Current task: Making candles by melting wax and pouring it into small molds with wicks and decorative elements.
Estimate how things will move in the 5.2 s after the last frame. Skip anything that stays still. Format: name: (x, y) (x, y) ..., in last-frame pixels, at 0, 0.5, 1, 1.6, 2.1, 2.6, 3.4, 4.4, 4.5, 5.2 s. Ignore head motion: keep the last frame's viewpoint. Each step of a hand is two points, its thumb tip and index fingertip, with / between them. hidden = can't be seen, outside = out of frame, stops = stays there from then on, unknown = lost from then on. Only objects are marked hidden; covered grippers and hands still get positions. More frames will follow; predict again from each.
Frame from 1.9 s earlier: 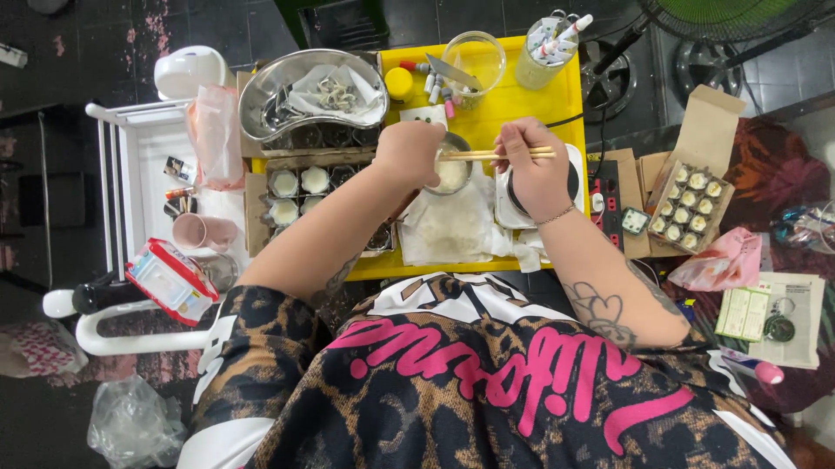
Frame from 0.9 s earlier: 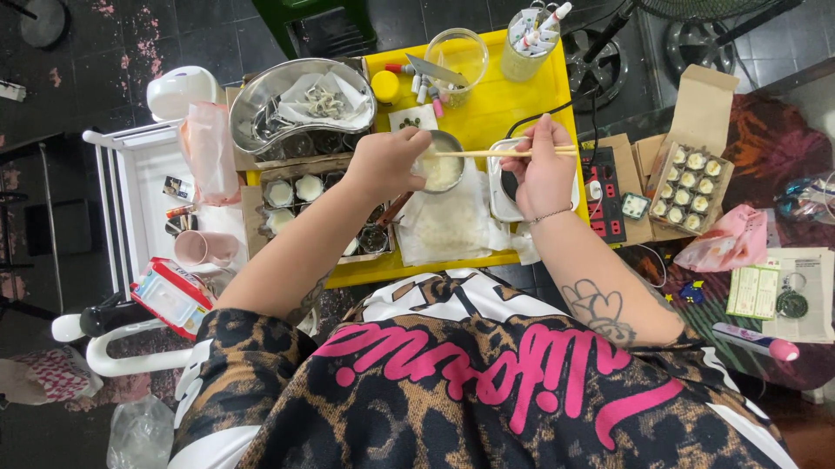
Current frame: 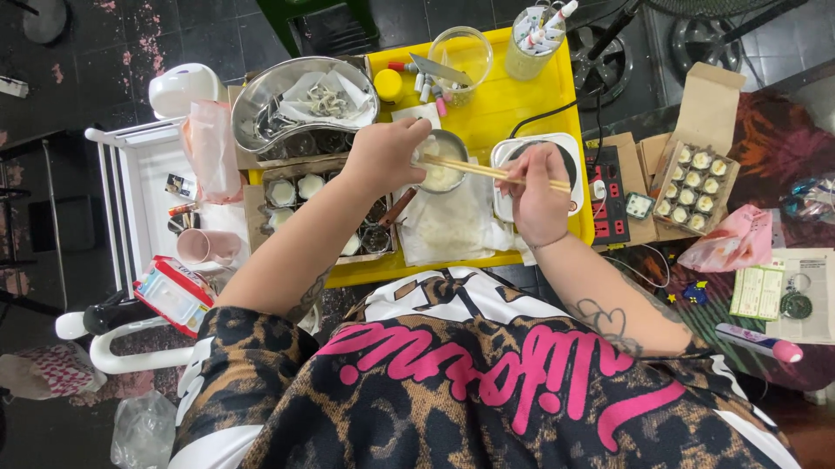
pair of wooden chopsticks: (496, 173) (491, 172) (490, 165) (489, 167) (487, 180) (485, 164) (474, 181) (476, 202) stops
small faceted glass cup with metal decorations: (423, 154) hidden hidden hidden hidden (420, 156) (409, 156) (533, 156) (538, 155) (541, 161)
left hand: (421, 174)/(421, 138) (416, 179)/(420, 142) (411, 175)/(422, 143) (411, 167)/(424, 141) (410, 171)/(424, 142) (415, 180)/(413, 144) (411, 181)/(413, 144) (511, 174)/(541, 146) (519, 173)/(550, 147) (521, 171)/(561, 123)
right hand: (542, 150)/(528, 165) (516, 159)/(507, 166) (508, 150)/(503, 161) (503, 154)/(498, 164) (504, 159)/(500, 173) (497, 150)/(493, 160) (485, 181)/(483, 190) (470, 229)/(473, 222) (472, 229)/(474, 222) (476, 227)/(478, 223)

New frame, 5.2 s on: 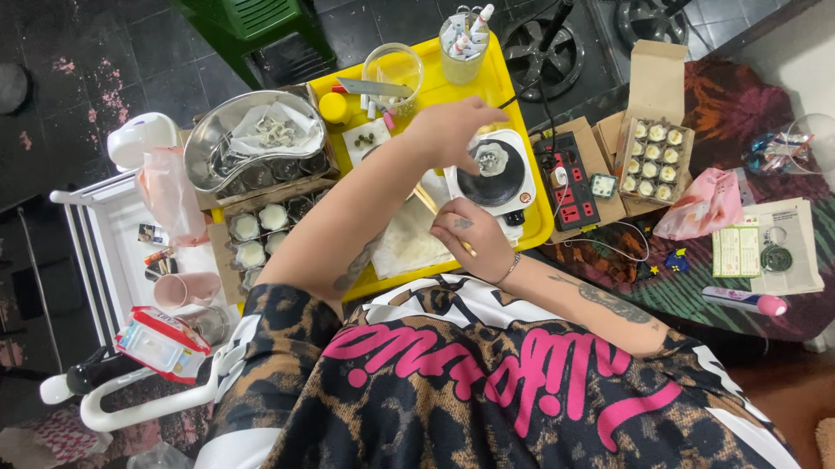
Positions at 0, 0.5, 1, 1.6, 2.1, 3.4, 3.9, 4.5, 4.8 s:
pair of wooden chopsticks: (434, 210) (385, 219) (370, 225) (374, 225) (384, 222) (392, 221) (398, 225) (387, 215) (388, 224)
small faceted glass cup of white wax: (308, 268) (308, 268) (308, 268) (317, 262) (311, 261) (282, 243) (339, 181) (362, 167) (358, 163)
left hand: (473, 172)/(504, 120) (298, 238)/(290, 222) (327, 277)/(302, 262) (337, 271)/(312, 261) (336, 271)/(308, 263) (296, 250)/(281, 238) (352, 179)/(338, 182) (379, 169)/(355, 170) (372, 162)/(354, 167)
right hand: (433, 235)/(434, 230) (420, 211)/(422, 215) (412, 205)/(418, 211) (424, 204)/(426, 212) (431, 203)/(431, 212) (440, 197)/(438, 211) (445, 209)/(443, 218) (429, 202)/(428, 213) (426, 211)/(425, 219)

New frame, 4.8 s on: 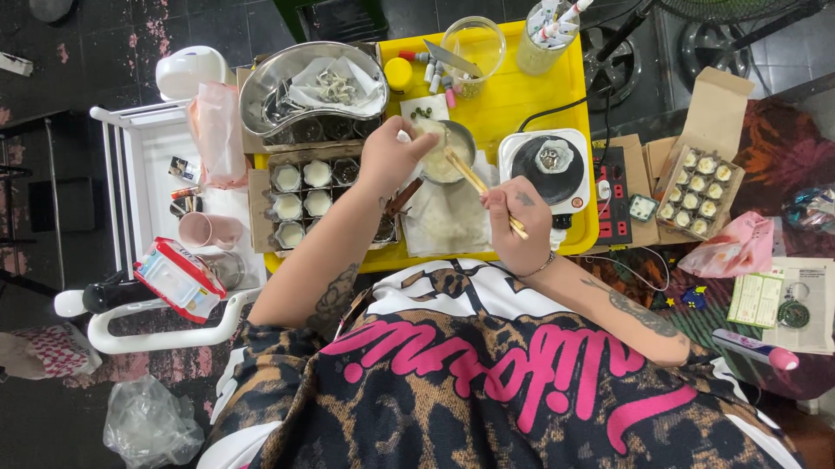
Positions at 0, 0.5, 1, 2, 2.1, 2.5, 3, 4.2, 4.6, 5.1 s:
pair of wooden chopsticks: (483, 190) (485, 182) (475, 184) (466, 182) stops
small faceted glass cup of white wax: (428, 134) (409, 134) (397, 134) (433, 148) (434, 149) (453, 153) (437, 164) (429, 212) (431, 204) (419, 193)
white tissue wipe: hidden (369, 163) (357, 164) (406, 186) (406, 189) (439, 190) (455, 212) (423, 186) (454, 228) (468, 208)
left hand: (436, 138)/(414, 140) (401, 141)/(405, 124) (382, 140)/(397, 125) (430, 159)/(415, 135) (432, 162)/(419, 136) (451, 169)/(439, 138) (435, 181)/(426, 151) (441, 228)/(426, 189) (444, 224)/(428, 183) (432, 214)/(411, 177)
right hand: (494, 192)/(488, 201) (480, 191)/(481, 193) (459, 197)/(469, 200) (493, 235)/(502, 219) (487, 240)/(488, 237) (441, 200)/(445, 198) (512, 189)/(505, 186) (465, 197)/(446, 171) (465, 203)/(446, 205) (491, 195)/(466, 184)

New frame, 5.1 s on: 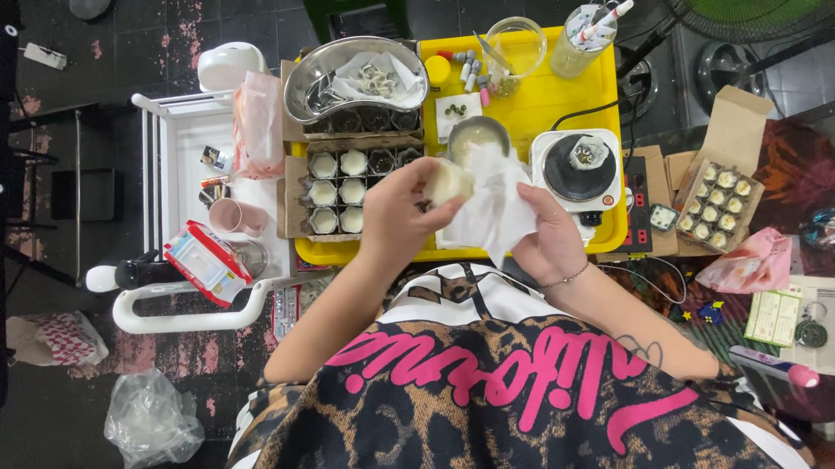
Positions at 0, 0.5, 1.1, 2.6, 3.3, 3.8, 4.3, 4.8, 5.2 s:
small faceted glass cup of white wax: (447, 184) (449, 184) (469, 184) (452, 161) (468, 187) (450, 170) (430, 169) (456, 193) (464, 198)
white tissue wipe: (493, 202) (490, 212) (485, 219) (490, 201) (500, 185) (542, 195) (492, 197) (485, 218) (492, 226)
left hand: (459, 205)/(440, 168) (462, 205)/(444, 163) (476, 205)/(464, 162) (455, 178)/(442, 137) (483, 203)/(461, 158) (456, 192)/(452, 152) (423, 186)/(438, 152) (449, 211)/(462, 175) (458, 223)/(472, 185)
right hand: (517, 190)/(492, 179) (523, 173)/(471, 165) (489, 215)/(504, 179) (512, 210)/(548, 176) (510, 184)/(518, 164) (549, 203)/(571, 191) (502, 178)/(491, 147) (491, 208)/(492, 182) (500, 215)/(500, 204)

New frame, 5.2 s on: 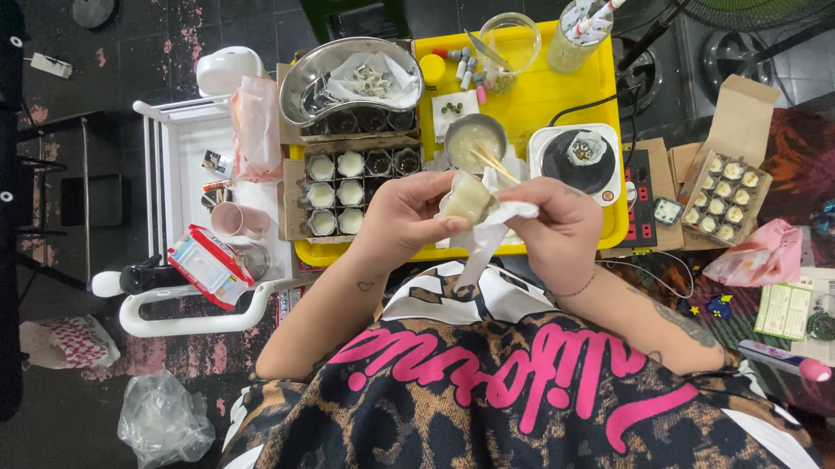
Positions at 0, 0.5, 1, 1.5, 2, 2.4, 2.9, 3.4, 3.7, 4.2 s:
small faceted glass cup of white wax: (466, 199) (472, 187) (462, 169) (452, 172) (485, 165) (505, 160) (488, 155) (486, 183) (461, 193) (467, 189)
white tissue wipe: (494, 227) (504, 190) (492, 226) (498, 194) (516, 192) (514, 209) (525, 168) (515, 206) (549, 197) (526, 186)
left hand: (460, 224)/(473, 185) (480, 208)/(463, 160) (470, 198)/(450, 143) (448, 197)/(446, 144) (490, 191)/(468, 141) (505, 186)/(496, 137) (485, 175)/(482, 129) (493, 200)/(481, 151) (469, 220)/(460, 168) (461, 210)/(473, 166)
right hand: (503, 215)/(502, 204) (503, 202)/(498, 164) (508, 218)/(511, 190) (503, 182)/(483, 151) (509, 181)/(511, 157) (523, 190)/(544, 181) (539, 153)/(531, 122) (521, 173)/(494, 172) (536, 194)/(522, 173) (566, 172)/(549, 117)

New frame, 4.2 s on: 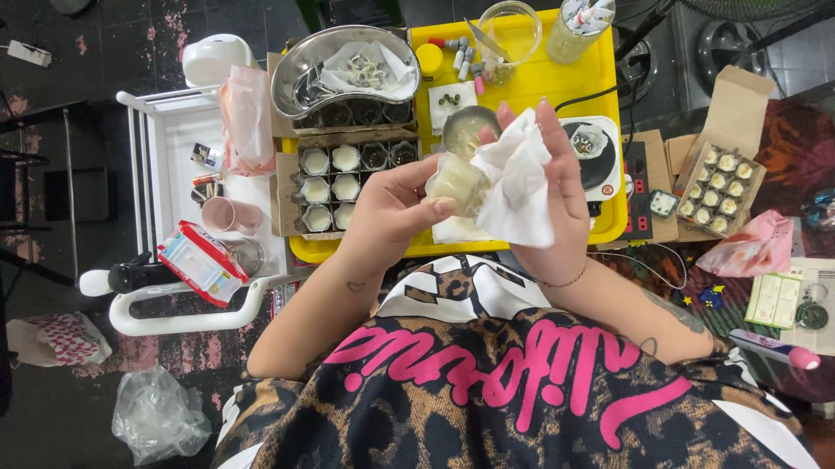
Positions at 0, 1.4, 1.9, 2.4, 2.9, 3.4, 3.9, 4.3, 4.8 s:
small faceted glass cup of white wax: (457, 184) (453, 178) (461, 158) (478, 159) (448, 148) (469, 148) (468, 150) (458, 147) (577, 187)
white tissue wipe: (517, 180) (514, 170) (486, 195) (494, 187) (512, 188) (494, 172) (502, 174) (573, 169) (683, 203)
left hand: (451, 205)/(464, 160) (430, 184)/(463, 172) (451, 180)/(467, 152) (475, 183)/(473, 132) (422, 155)/(449, 140) (478, 177)/(457, 113) (484, 177)/(459, 120) (453, 164)/(460, 133) (570, 212)/(581, 160)
right hand: (558, 165)/(540, 108) (517, 163)/(520, 123) (499, 191)/(498, 177) (493, 184)/(511, 182) (503, 209)/(506, 216) (511, 176)/(516, 150) (497, 192)/(527, 181) (567, 190)/(614, 157) (676, 215)/(699, 177)

